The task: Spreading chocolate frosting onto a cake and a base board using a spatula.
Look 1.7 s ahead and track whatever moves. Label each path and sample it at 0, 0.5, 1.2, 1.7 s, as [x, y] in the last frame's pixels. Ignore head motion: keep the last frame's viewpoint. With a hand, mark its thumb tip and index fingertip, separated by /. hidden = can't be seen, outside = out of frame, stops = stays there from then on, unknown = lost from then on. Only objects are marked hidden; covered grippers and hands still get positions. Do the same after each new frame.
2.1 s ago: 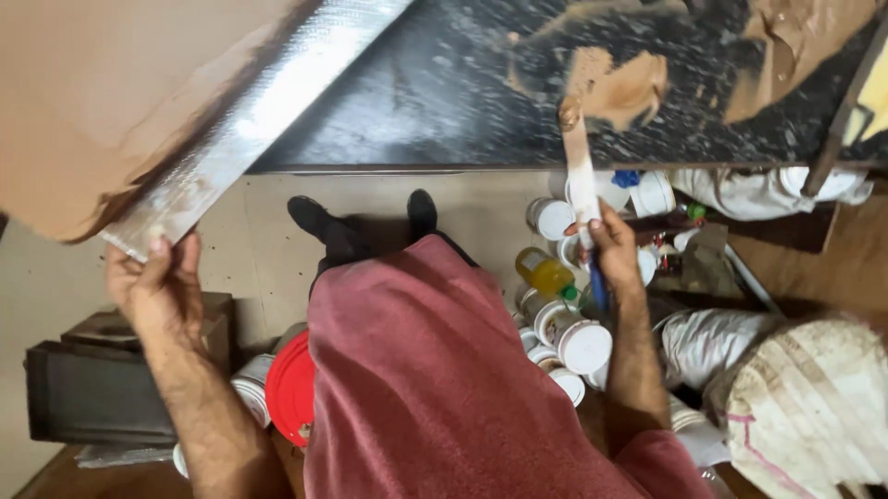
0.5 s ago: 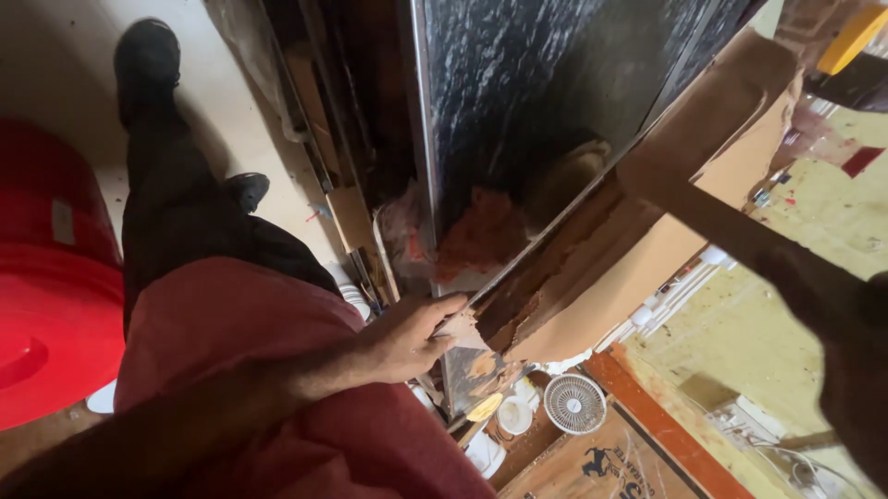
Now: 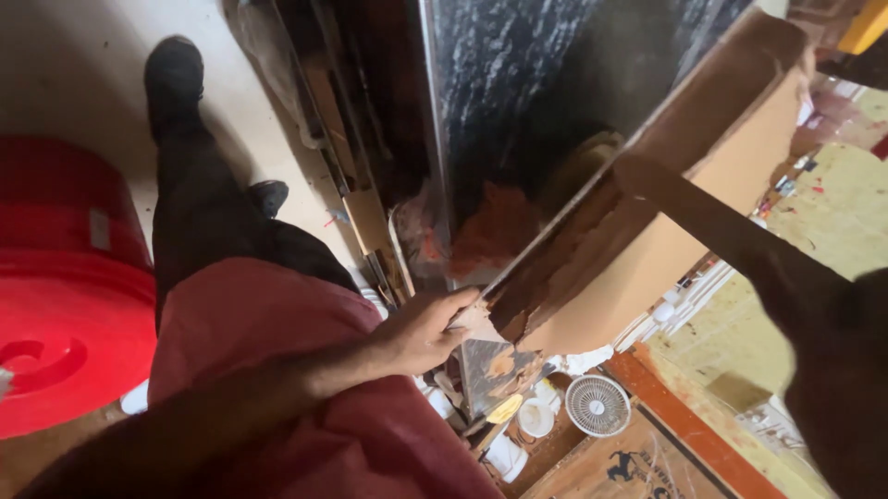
chocolate-frosted cake on silver board: [659, 201] [647, 239] [515, 217] [486, 259]
blue-handled metal spatula: hidden hidden [455, 424] [441, 403]
left hand: [470, 332]/[479, 298] [454, 334]/[462, 311] [366, 310]/[383, 269] [396, 350]/[400, 292]

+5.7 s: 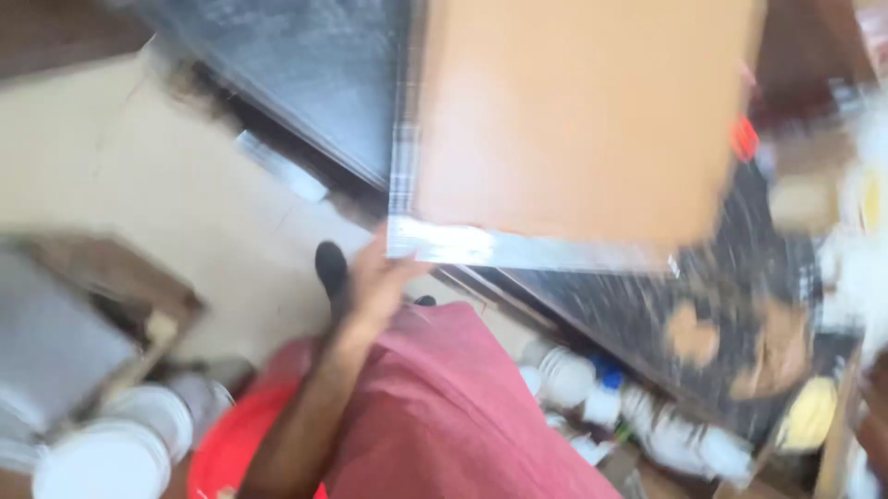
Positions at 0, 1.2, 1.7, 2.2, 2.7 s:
chocolate-frosted cake on silver board: [576, 118] [508, 89] [509, 75] [487, 64] [486, 62]
blue-handled metal spatula: hidden [698, 384] [630, 345] [626, 365] [668, 370]
left hand: [420, 257]/[417, 224] [369, 244]/[366, 209] [369, 229]/[359, 181] [352, 215]/[346, 178] [345, 226]/[338, 179]
right hand: [807, 319]/[838, 280] [680, 417]/[693, 401] [630, 372]/[645, 377] [637, 394]/[644, 375] [628, 377]/[645, 363]

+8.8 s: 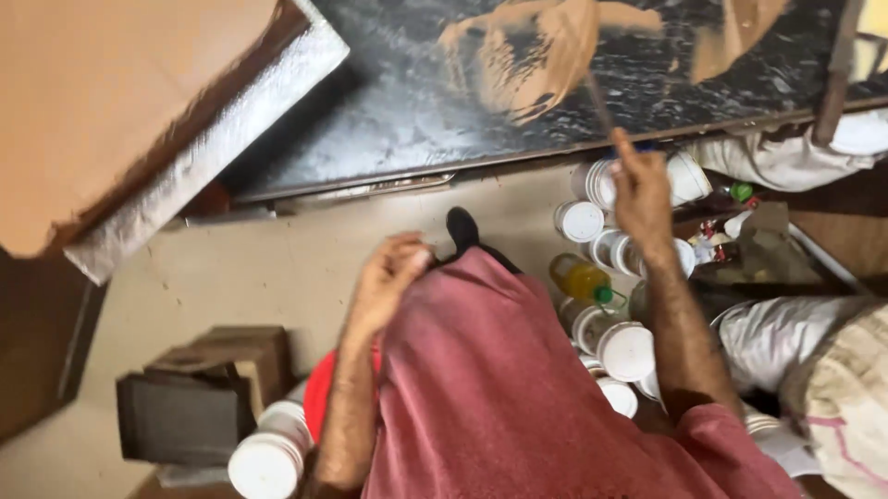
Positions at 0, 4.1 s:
chocolate-frosted cake on silver board: [118, 90] outside
blue-handled metal spatula: [605, 118] outside
left hand: [419, 262]/[418, 240] [17, 204]/[14, 177]
right hand: [609, 171]/[616, 132] outside

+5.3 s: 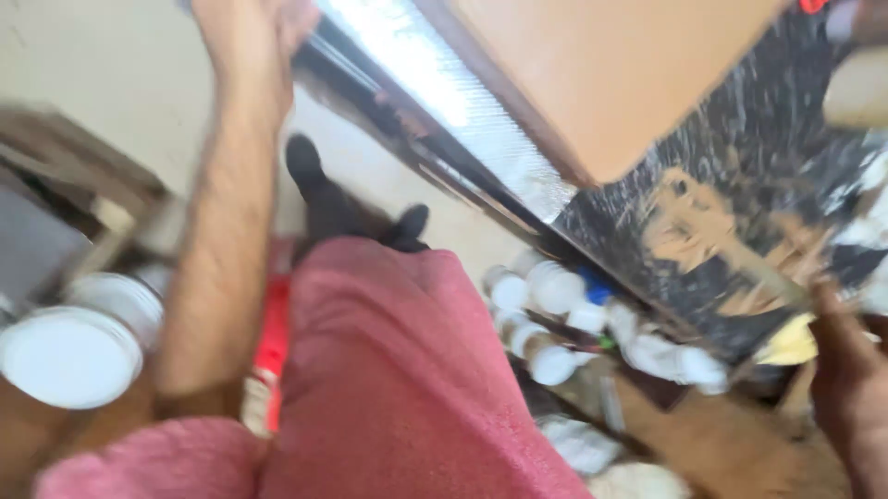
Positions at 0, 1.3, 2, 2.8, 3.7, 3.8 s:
chocolate-frosted cake on silver board: [583, 62] outside outside hidden outside outside
blue-handled metal spatula: [770, 277] [641, 291] [563, 289] [613, 300] hidden hidden
left hand: outside [290, 91]/[303, 78] [212, 22]/[237, 25] unknown
right hand: [818, 331]/[808, 295] [622, 311]/[649, 289] [554, 316]/[554, 291] [607, 339]/[609, 318] unknown

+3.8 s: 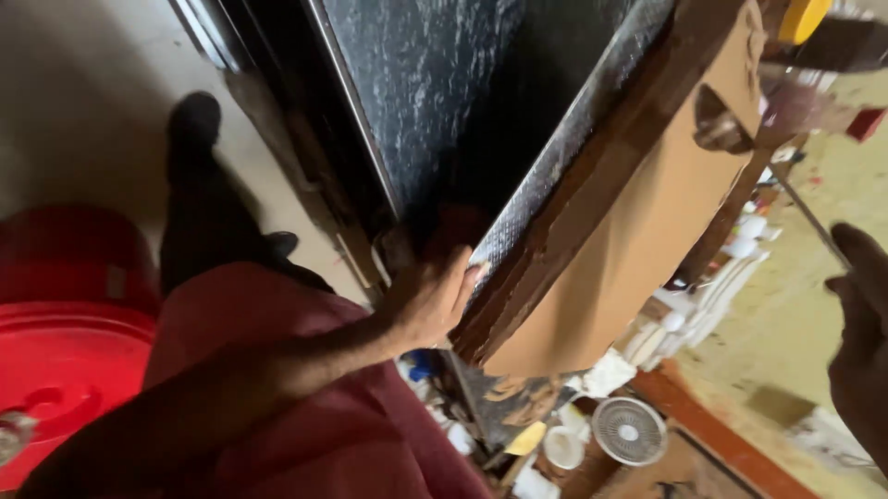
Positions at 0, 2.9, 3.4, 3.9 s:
chocolate-frosted cake on silver board: [624, 201] [532, 218] [538, 163] hidden
blue-handled metal spatula: hidden [491, 484] [514, 421] [530, 375]
left hand: [478, 271]/[468, 265] [431, 204]/[455, 178] [427, 224]/[402, 151] unknown

